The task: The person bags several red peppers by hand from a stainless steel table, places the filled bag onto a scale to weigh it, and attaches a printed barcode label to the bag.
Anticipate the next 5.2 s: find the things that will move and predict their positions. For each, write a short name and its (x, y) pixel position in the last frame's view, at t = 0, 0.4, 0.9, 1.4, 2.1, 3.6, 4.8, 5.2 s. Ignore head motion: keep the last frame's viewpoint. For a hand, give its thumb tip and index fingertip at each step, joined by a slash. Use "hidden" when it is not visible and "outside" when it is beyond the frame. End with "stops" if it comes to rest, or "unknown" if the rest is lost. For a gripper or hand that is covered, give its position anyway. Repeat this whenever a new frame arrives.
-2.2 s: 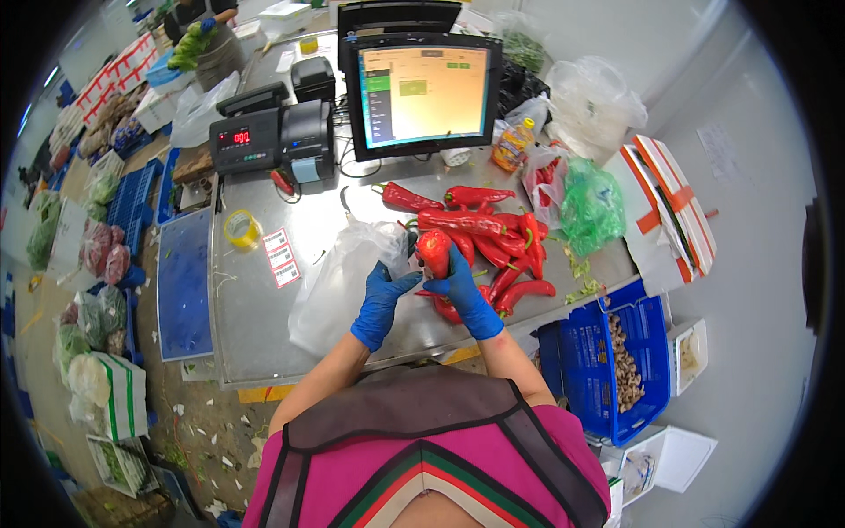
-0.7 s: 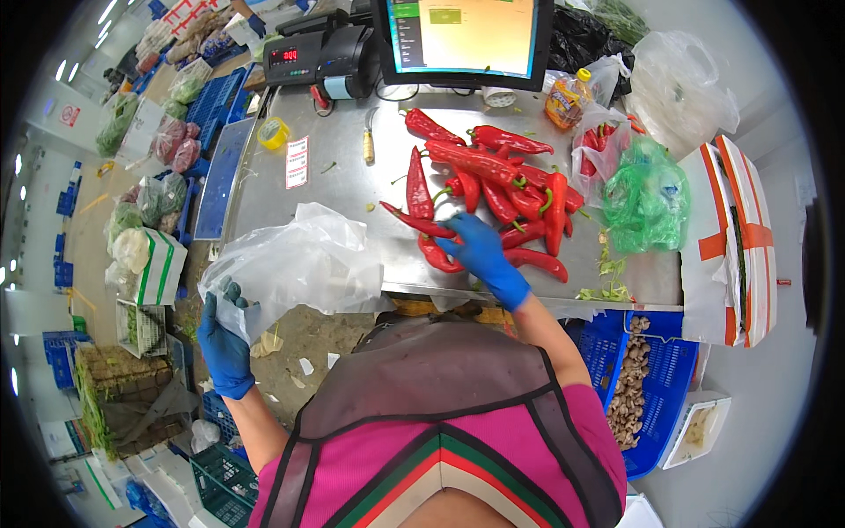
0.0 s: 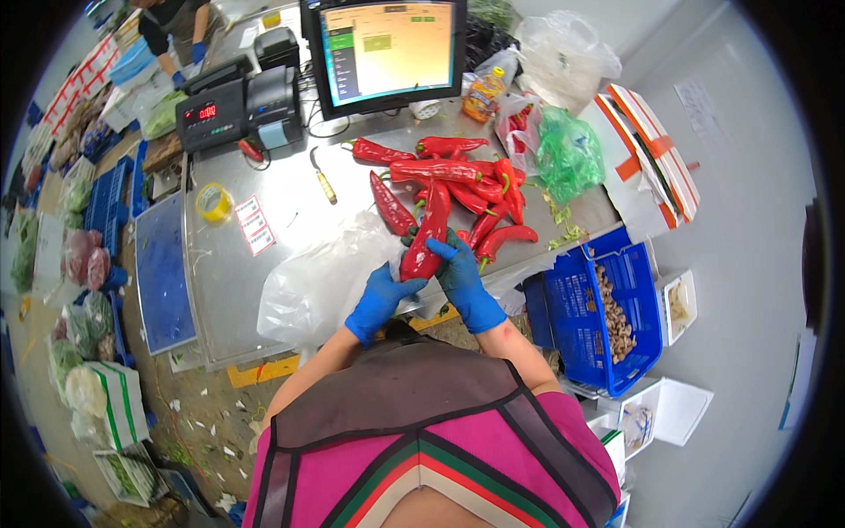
translucent plastic bag: (327, 281) (318, 282) (312, 262) (323, 235) (372, 244) (352, 230) (341, 247) (332, 246)
pointed red pepper: (426, 235) (417, 279) (369, 204) (311, 275) (374, 263) (347, 261) hidden hidden
tapered red pepper: (391, 206) (391, 206) (379, 191) (338, 282) (381, 246) hidden hidden hidden
red pepper: (449, 145) (449, 145) (449, 145) (449, 145) (449, 145) (449, 145) (434, 159) (355, 214)
long red pepper: (436, 170) (436, 170) (436, 170) (436, 170) (442, 164) (342, 251) (342, 239) hidden
red pepper: (469, 198) (469, 198) (469, 198) (469, 198) (469, 198) (469, 198) (462, 155) (398, 201)
left hand: (421, 283)/(413, 273) (401, 319)/(388, 312) (221, 275)/(265, 237) (249, 229)/(254, 200) (285, 259)/(298, 236) (205, 239)/(285, 196) (233, 283)/(280, 250) (241, 245)/(294, 219)
right hand: (437, 235)/(427, 224) (418, 284)/(422, 263) (386, 216)/(390, 197) (353, 297)/(339, 268) (446, 157)/(433, 163) (373, 264)/(343, 230) (463, 167)/(455, 160) (395, 244)/(375, 210)

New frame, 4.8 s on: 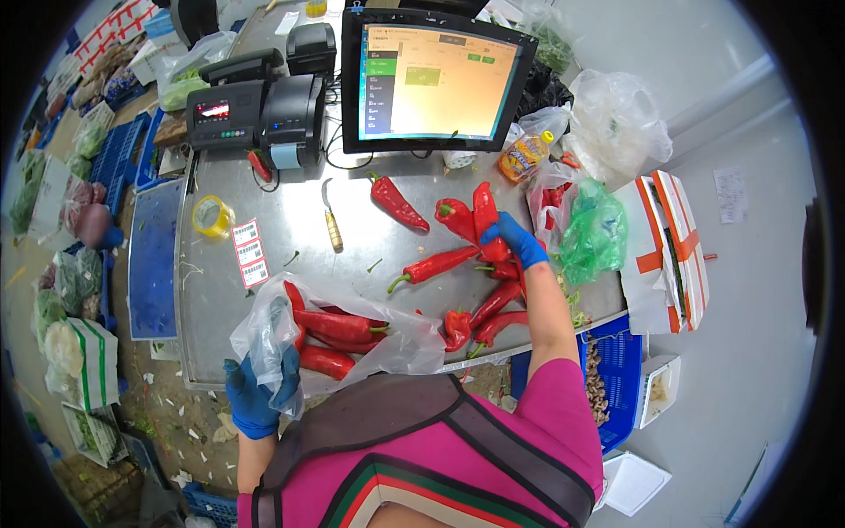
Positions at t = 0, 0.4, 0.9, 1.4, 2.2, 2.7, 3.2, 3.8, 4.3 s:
translucent plastic bag: (337, 341) (327, 345) (316, 342) (344, 325) (330, 340) (321, 334) (321, 355) (326, 346) (320, 350)
wide red pepper: (399, 205) (399, 205) (391, 202) (348, 331) (342, 339) hidden hidden hidden hidden
red pepper: (457, 219) (356, 287) hidden hidden hidden hidden hidden hidden hidden
red pepper: (487, 222) (407, 278) (313, 324) hidden hidden hidden hidden hidden hidden
slender red pepper: (527, 274) (527, 274) (527, 274) (487, 282) (431, 291) (356, 309) hidden hidden hidden
plump red pepper: hidden (512, 249) (512, 249) (512, 249) (512, 249) (512, 249) (504, 247) (303, 340) (321, 347)
small red pepper: hidden (511, 271) (511, 271) (511, 271) (511, 271) (511, 271) (498, 262) (318, 365) (339, 362)
curved red pepper: (499, 325) (499, 325) (499, 325) (499, 325) (499, 325) (499, 325) (499, 325) (499, 325) (512, 301)
left hand: (220, 365)/(272, 325) (229, 332)/(291, 298) (189, 354)/(252, 316) (177, 347)/(244, 300) (193, 365)/(246, 322) (196, 348)/(262, 320) (203, 377)/(260, 329) (161, 390)/(224, 327) (152, 414)/(219, 351)
right hand: (484, 239)/(478, 226) (395, 329)/(381, 284) (392, 219)/(400, 214) (495, 270)/(491, 260) (428, 316)/(430, 288) (411, 312)/(415, 269) (499, 269)/(500, 244) (340, 357)/(321, 335) (526, 307)/(528, 291)

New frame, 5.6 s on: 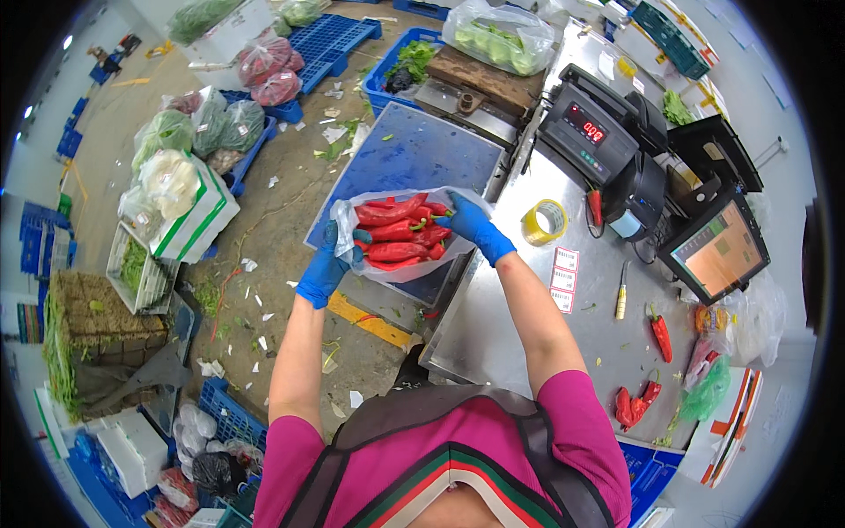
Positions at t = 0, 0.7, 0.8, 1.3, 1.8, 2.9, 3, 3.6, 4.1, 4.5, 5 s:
translucent plastic bag: (403, 234) (435, 224) (449, 231) (419, 226) (394, 230) (391, 226) (396, 229) (395, 218) (394, 233) stops
strip of barcode labels: (564, 280) (564, 280) (564, 280) (564, 280) (564, 280) (564, 280) (564, 280) (564, 280) (564, 280) (568, 272) (526, 283)
single barcode sticker: (566, 260) (566, 260) (566, 260) (566, 260) (566, 260) (566, 260) (566, 260) (566, 260) (566, 260) (573, 259) (542, 262)
left hand: (329, 223)/(358, 220) (387, 262)/(359, 237) (432, 269)/(410, 239) (399, 241)/(361, 233) (324, 245)/(334, 232) (386, 232)/(396, 238) (376, 223)/(386, 227) (370, 205)/(383, 206) (366, 205)/(364, 200) (361, 195)/(353, 189) (507, 277)/(506, 271)
right hand: (439, 220)/(446, 196) (623, 405)/(638, 422) (620, 403)/(632, 413) (639, 397)/(650, 398) (463, 222)/(465, 213) (407, 252)/(418, 238) (421, 252)/(432, 239) (400, 196)/(391, 201) (393, 255)/(394, 252) (541, 280)/(555, 275) (527, 295)/(549, 284)

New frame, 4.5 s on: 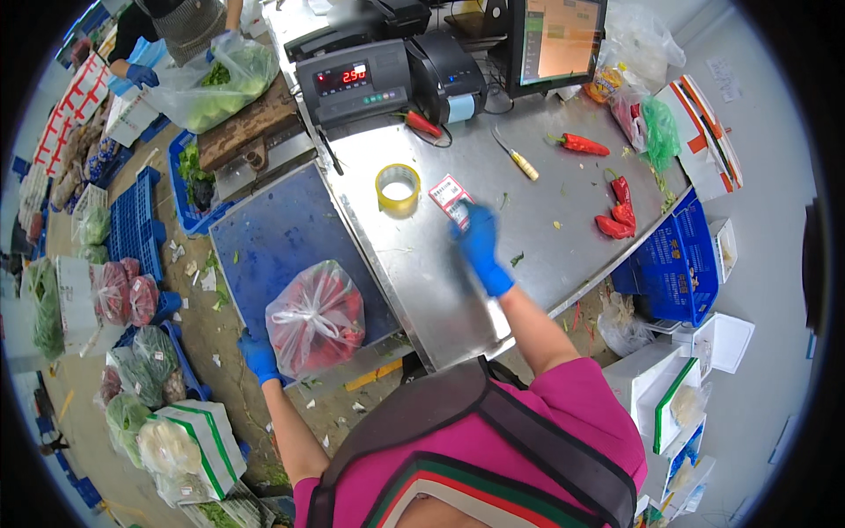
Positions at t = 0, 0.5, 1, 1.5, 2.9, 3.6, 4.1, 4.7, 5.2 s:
translucent plastic bag: (316, 319) (316, 319) (316, 319) (316, 319) (316, 319) (336, 315) (300, 290) (135, 316) (134, 272)
strip of barcode labels: (454, 202) (433, 254) (412, 267) (383, 283) (303, 446) (284, 468) (219, 462) (172, 450) (144, 420)
single barcode sticker: (446, 189) (425, 225) (399, 234) (368, 252) (252, 313) (304, 308) (192, 314) (114, 316) hidden
left hand: (265, 325)/(257, 327) (415, 267)/(410, 260) (394, 273)/(392, 262) (367, 289)/(368, 276) (297, 449)/(296, 438) (281, 473)/(278, 464) (219, 465)/(215, 459) (172, 455)/(171, 449) (144, 426)/(144, 420)
right hand: (443, 230)/(448, 213) (444, 256)/(450, 227) (421, 240)/(417, 238) (394, 252)/(389, 230) (268, 312)/(265, 308) (350, 306)/(323, 291) (271, 287)/(275, 279) (122, 282)/(121, 285) (108, 254)/(109, 254)

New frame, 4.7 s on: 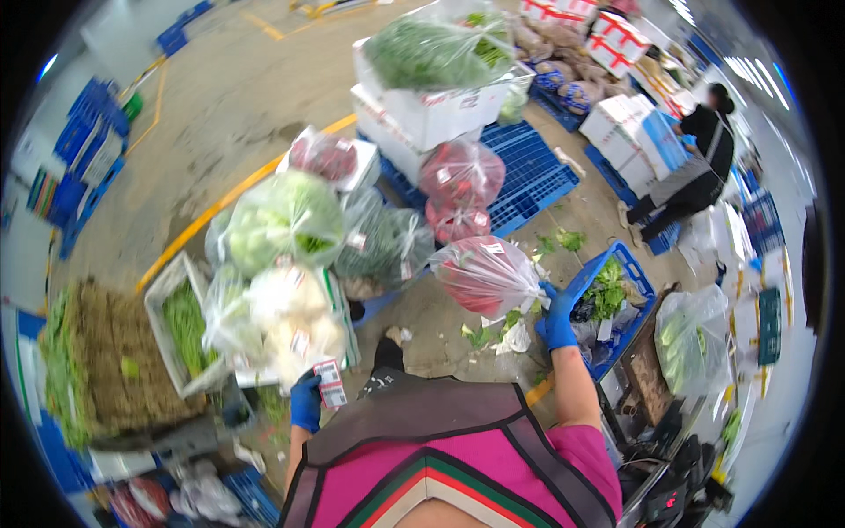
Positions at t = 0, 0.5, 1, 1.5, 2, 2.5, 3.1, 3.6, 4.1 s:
translucent plastic bag: (486, 275) (525, 250) (520, 206) stops
strip of barcode labels: (330, 384) (341, 304) (455, 212) (544, 205) (560, 448) outside outside outside outside
left hand: (318, 379)/(321, 367) (331, 297)/(336, 288) (448, 200)/(447, 200) (532, 180)/(537, 186) (560, 433)/(564, 435) outside outside outside outside
right hand: (549, 289)/(544, 284) (554, 217)/(551, 214) (518, 220)/(517, 220) (558, 199)/(558, 199) (569, 462)/(575, 460) outside outside outside outside

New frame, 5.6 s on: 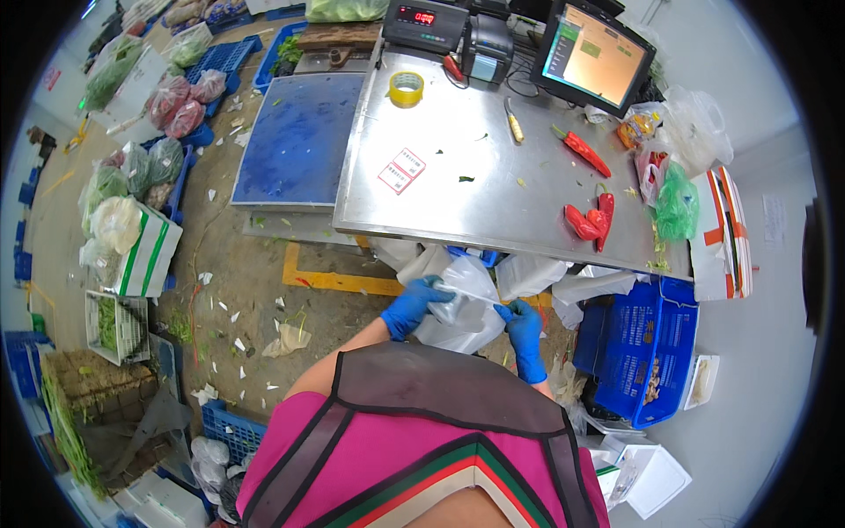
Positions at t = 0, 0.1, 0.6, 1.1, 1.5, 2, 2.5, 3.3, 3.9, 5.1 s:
translucent plastic bag: (462, 304) (455, 296) (472, 282) (472, 273) (562, 190) (177, 62) (420, 228) (526, 219) (566, 191) (604, 186)
folded translucent plastic bag: hidden hidden hidden hidden hidden (602, 314) (635, 192) stops
curled red pepper: (584, 224) (584, 224) (584, 224) (584, 224) (584, 224) (584, 224) (584, 224) (584, 224) (584, 224) (584, 198)
straight dark red pepper: (605, 216) (605, 216) (605, 216) (605, 216) (605, 216) (605, 216) (605, 216) (605, 216) hidden (579, 158)
left hand: (454, 296)/(454, 289) (437, 280)/(429, 267) (463, 294)/(468, 294) (404, 192)/(416, 196) (452, 17)/(488, 10) (97, 147)/(81, 140) (405, 254)/(403, 255) (506, 249)/(488, 237) (545, 199)/(537, 165) (600, 188)/(592, 170)
right hand: (499, 307)/(504, 315) (490, 311)/(498, 313) (476, 301)/(478, 302) (545, 305)/(553, 301) (520, 225)/(496, 206) (650, 297)/(648, 298) (591, 193)/(591, 173) (564, 220)/(563, 212) (592, 231)/(604, 226) (571, 186)/(564, 159)

